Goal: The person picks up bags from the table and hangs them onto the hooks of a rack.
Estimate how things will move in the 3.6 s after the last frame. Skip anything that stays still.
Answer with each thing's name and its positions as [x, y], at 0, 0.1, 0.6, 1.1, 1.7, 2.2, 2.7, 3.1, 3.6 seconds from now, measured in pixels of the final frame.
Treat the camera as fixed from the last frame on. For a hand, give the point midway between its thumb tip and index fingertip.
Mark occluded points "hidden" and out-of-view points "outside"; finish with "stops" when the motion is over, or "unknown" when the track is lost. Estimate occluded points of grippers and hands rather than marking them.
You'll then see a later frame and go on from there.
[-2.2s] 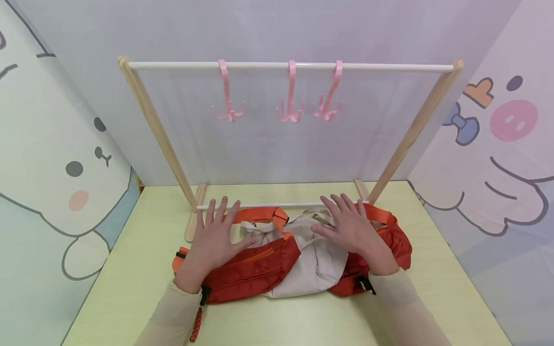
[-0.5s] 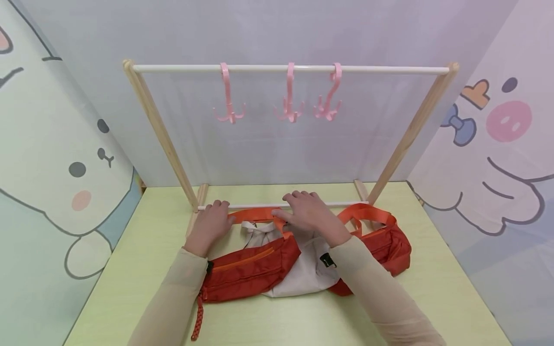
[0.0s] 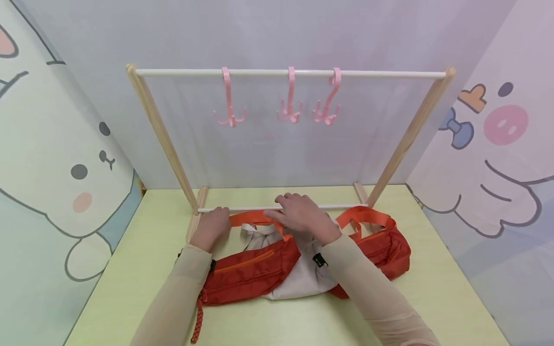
red waist bag with orange strap: [249, 274] [249, 274] [250, 275] [249, 274] [249, 275] [247, 273] [246, 274] [245, 273] [244, 262]
left hand: [223, 222] [223, 223] [221, 220] [222, 211] [220, 200] [218, 189] [211, 180] [205, 178] [195, 174]
right hand: [270, 210] [270, 210] [270, 209] [270, 205] [267, 202] [254, 205] [256, 204] [263, 191] [264, 174]

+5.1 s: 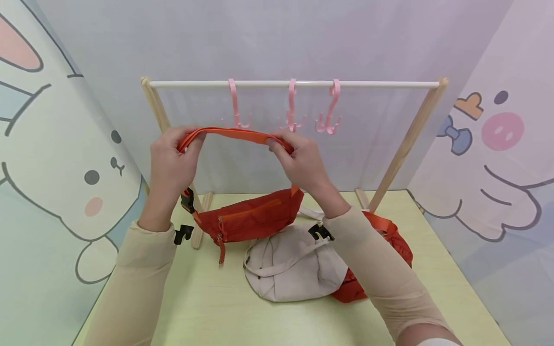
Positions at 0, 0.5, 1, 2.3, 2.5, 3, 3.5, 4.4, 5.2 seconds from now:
red waist bag with orange strap: [249, 218] [249, 210] [249, 207] [250, 207] [251, 209] [250, 212] [249, 213] [244, 215] [244, 215]
left hand: [200, 130] [200, 112] [203, 103] [208, 111] [208, 114] [210, 123] [210, 129] [207, 147] [211, 157]
right hand: [266, 142] [264, 130] [261, 125] [258, 129] [258, 130] [260, 132] [260, 139] [258, 153] [256, 157]

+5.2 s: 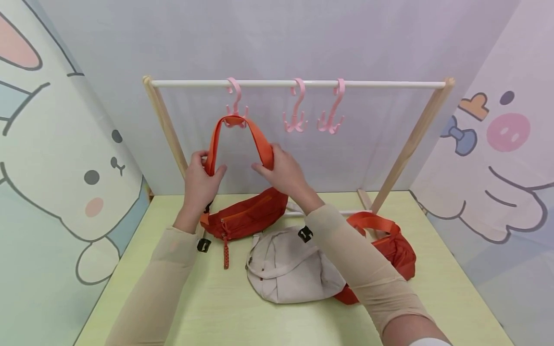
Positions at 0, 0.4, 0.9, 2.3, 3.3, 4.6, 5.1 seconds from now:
left hand: [214, 158] [211, 158] [205, 159] [257, 205] [301, 264] [295, 239] [296, 229]
right hand: [258, 157] [263, 158] [272, 165] [305, 192] [305, 209] [302, 206] [299, 219]

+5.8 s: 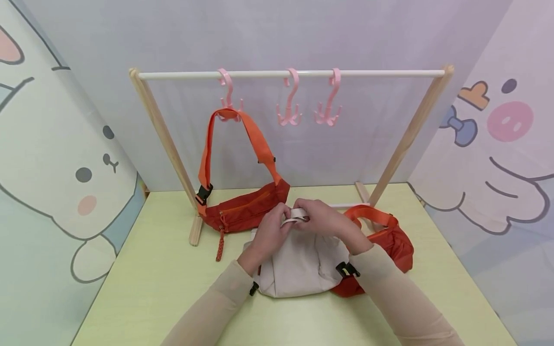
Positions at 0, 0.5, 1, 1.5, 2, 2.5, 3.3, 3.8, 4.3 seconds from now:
beige shoulder bag: [298, 260] [297, 260] [297, 260] [298, 259] [301, 263] [306, 273] [307, 277] stops
left hand: [293, 222] [291, 216] [288, 216] [284, 217] [285, 217] [293, 228] [285, 204] [280, 193] [273, 180]
right hand: [295, 223] [297, 219] [301, 210] [305, 200] [307, 193] [311, 189] [302, 188] [291, 184] [297, 170]

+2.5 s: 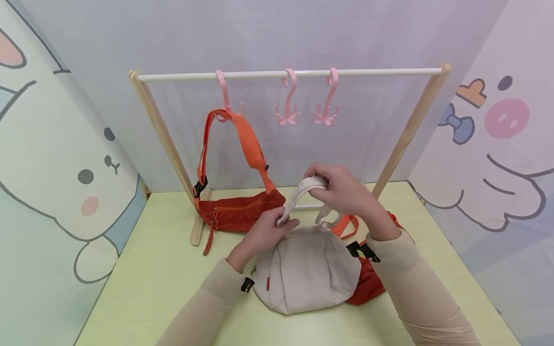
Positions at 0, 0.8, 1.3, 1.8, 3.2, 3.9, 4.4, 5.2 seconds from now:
beige shoulder bag: [305, 271] [305, 273] [305, 274] [303, 274] [304, 273] [289, 259] [286, 254] [283, 249]
left hand: [293, 227] [284, 203] [279, 193] [272, 180] [273, 156] [270, 122] [268, 112] [266, 110]
right hand: [310, 188] [300, 187] [289, 183] [295, 169] [290, 155] [300, 124] [307, 109] [304, 106]

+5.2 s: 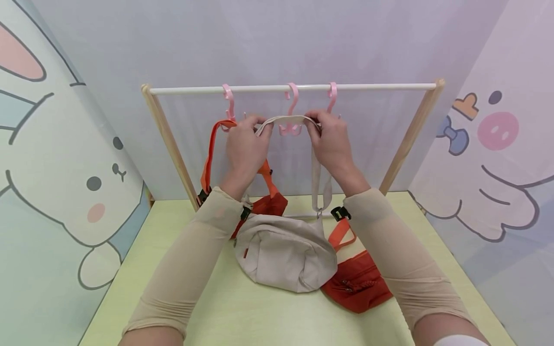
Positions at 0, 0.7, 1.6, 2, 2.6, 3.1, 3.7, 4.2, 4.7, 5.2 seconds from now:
left hand: [270, 121] [269, 133] [271, 161] [268, 178] [266, 185] [261, 186] [255, 194] [253, 204] [255, 210] [258, 218]
right hand: [306, 116] [301, 126] [296, 143] [296, 156] [297, 167] [299, 168] [309, 180] [332, 185] [349, 195] [357, 207]

